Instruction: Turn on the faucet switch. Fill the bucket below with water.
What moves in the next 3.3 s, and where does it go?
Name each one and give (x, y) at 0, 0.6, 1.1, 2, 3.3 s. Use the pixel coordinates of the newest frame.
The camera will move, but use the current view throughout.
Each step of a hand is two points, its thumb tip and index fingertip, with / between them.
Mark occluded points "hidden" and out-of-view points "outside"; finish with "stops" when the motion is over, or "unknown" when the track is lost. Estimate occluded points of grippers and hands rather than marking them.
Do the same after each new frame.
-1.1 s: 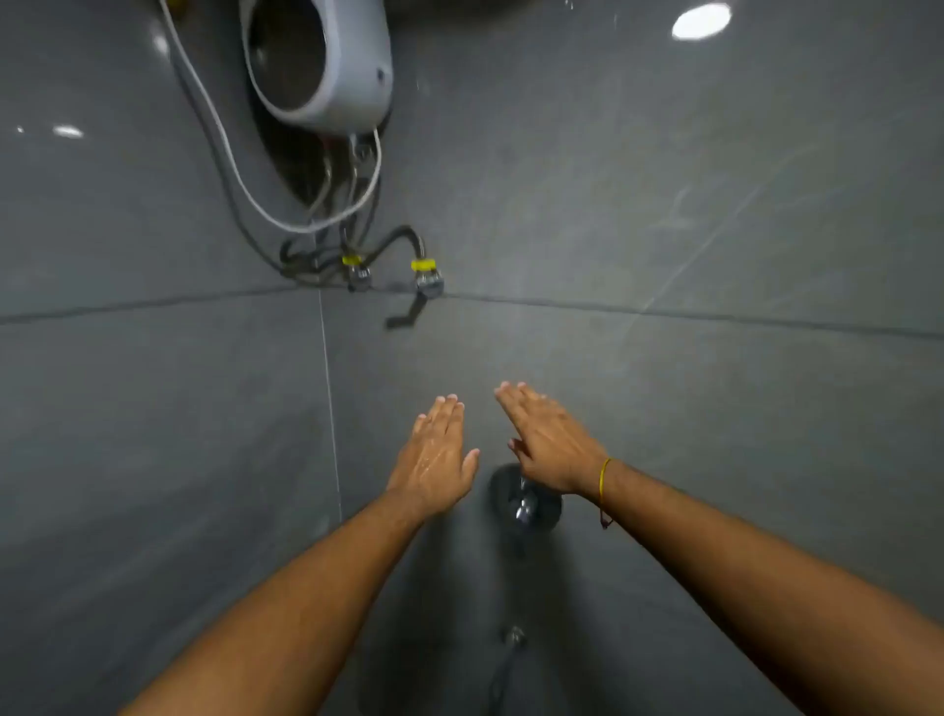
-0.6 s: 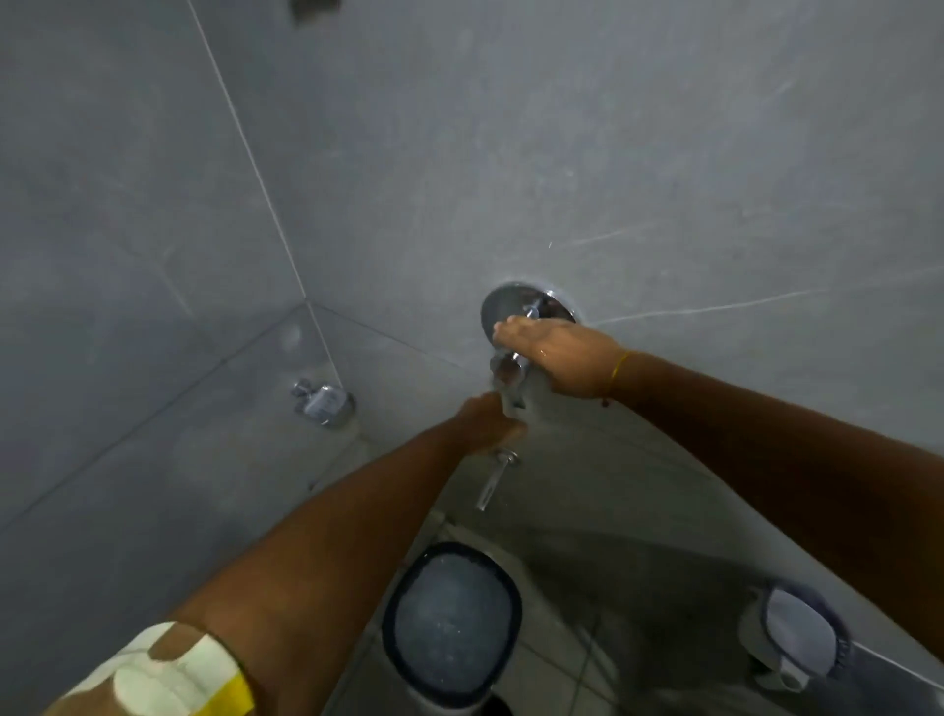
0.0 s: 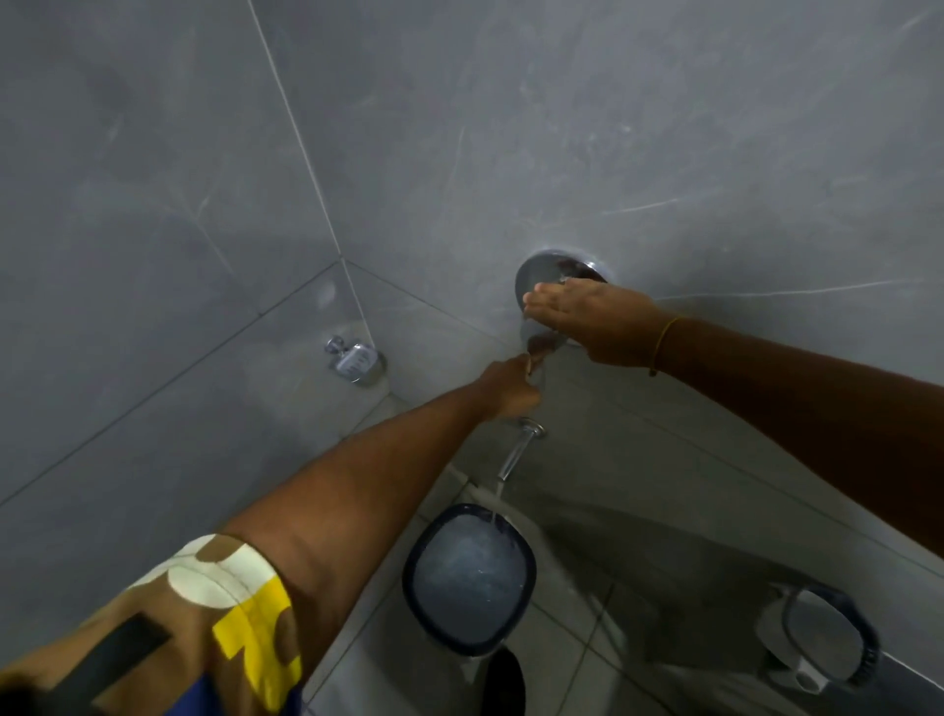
left hand: (536, 398)/(530, 371) (532, 412)/(529, 367) (533, 415)/(529, 379) (532, 417)/(530, 378) (535, 427)/(532, 376)
right hand: (583, 328)/(533, 302) (583, 327)/(541, 301) (571, 315)/(552, 297) (569, 308)/(555, 298) (567, 287)/(570, 291)

